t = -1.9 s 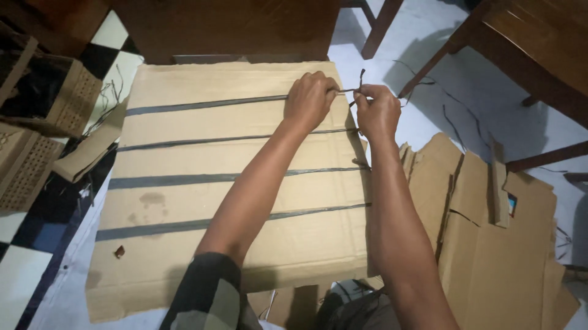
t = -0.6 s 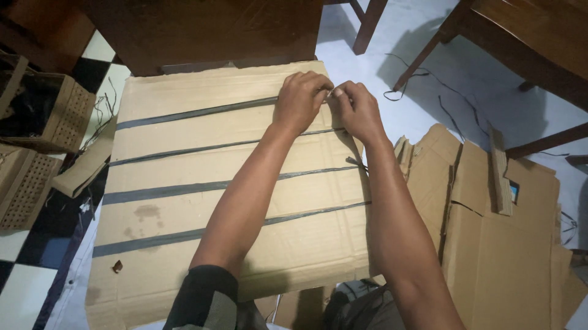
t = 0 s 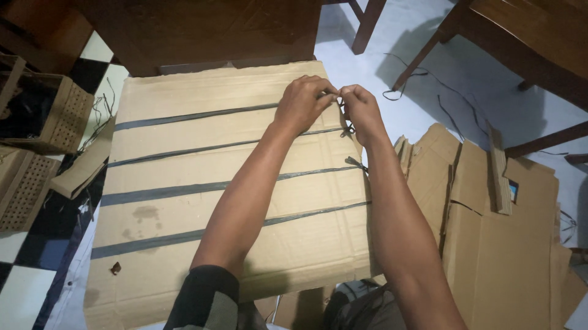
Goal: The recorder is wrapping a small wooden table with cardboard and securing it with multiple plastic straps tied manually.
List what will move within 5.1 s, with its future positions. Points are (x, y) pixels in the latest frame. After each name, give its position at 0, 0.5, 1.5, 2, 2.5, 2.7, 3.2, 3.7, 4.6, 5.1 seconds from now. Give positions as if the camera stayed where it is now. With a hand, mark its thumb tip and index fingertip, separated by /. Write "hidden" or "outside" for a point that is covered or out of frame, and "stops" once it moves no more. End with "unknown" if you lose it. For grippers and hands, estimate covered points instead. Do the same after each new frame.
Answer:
right hand: (344, 90)/(337, 96) (346, 98)/(342, 100) (351, 95)/(351, 91) (346, 97)/(344, 99) (342, 96)/(342, 92) (342, 96)/(343, 93) (345, 95)/(342, 93) (342, 99)/(340, 97) (343, 94)/(339, 100) (349, 99)/(343, 104)

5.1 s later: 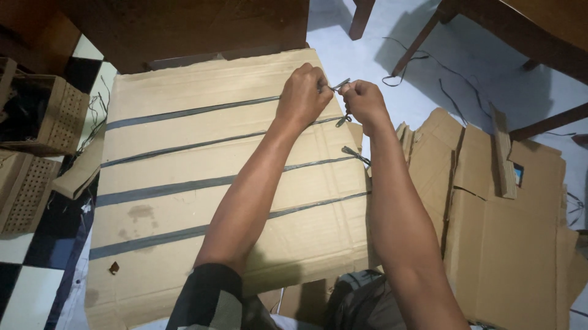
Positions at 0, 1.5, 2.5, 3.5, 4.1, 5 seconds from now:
dark grey plastic strap: (216, 107) (211, 93) (182, 83) hidden hidden hidden
dark grey plastic strap: hidden (354, 299) (354, 293) (364, 312) (333, 279) (153, 287)
left hand: (324, 91)/(322, 90) (319, 94)/(328, 68) (344, 289)/(350, 285) (356, 305)/(358, 297) (330, 261)/(332, 262) (81, 286)/(83, 279)
right hand: (347, 90)/(341, 94) (351, 190)/(349, 180) (359, 301)/(361, 294) (380, 305)/(377, 300) (334, 287)/(333, 282) (173, 267)/(170, 266)

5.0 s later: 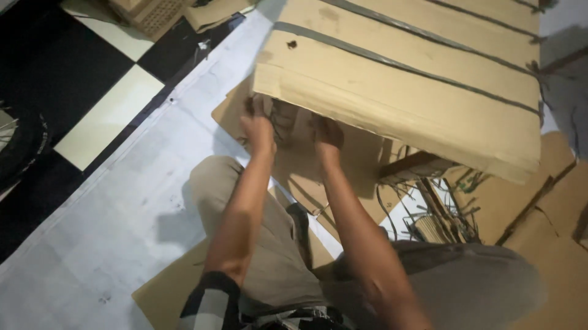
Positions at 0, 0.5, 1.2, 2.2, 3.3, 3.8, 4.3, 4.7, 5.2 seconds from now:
dark grey plastic strap: (308, 124) (323, 129) (348, 136) (348, 163) (458, 178) (495, 166) (533, 153) (569, 123) (553, 117)
left hand: (259, 93)/(250, 95) (270, 82)/(263, 84) (250, 91)/(251, 93) (416, 199)/(411, 191) (393, 138)/(391, 138) (392, 133)/(386, 130) (344, 153)/(334, 151) (293, 124)/(283, 121) (254, 108)/(257, 101)
right hand: (317, 124)/(310, 124) (307, 118)/(306, 119) (341, 142)/(344, 150) (416, 169)/(417, 180) (478, 164)/(480, 165) (491, 142)/(481, 146) (523, 147)/(515, 147) (551, 123)/(551, 126) (535, 124)/(538, 128)

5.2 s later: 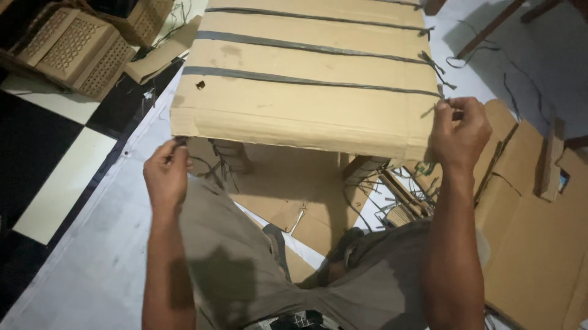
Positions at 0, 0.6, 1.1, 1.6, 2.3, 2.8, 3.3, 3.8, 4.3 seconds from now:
dark grey plastic strap: (439, 104) (451, 96) (201, 9) outside outside outside (313, 8) (317, 6) (317, 7)
left hand: (182, 151)/(185, 143) (132, 80)/(125, 66) outside outside outside (405, 8)/outside (397, 10)/(401, 10) (400, 19)/(405, 17) (401, 19)/(410, 4)
right hand: (444, 106)/(447, 109) (461, 91)/(462, 95) (447, 68)/(446, 71) outside outside outside/(435, 1) (434, 8)/(434, 12) (418, 9)/(420, 2) (419, 12)/(419, 12)

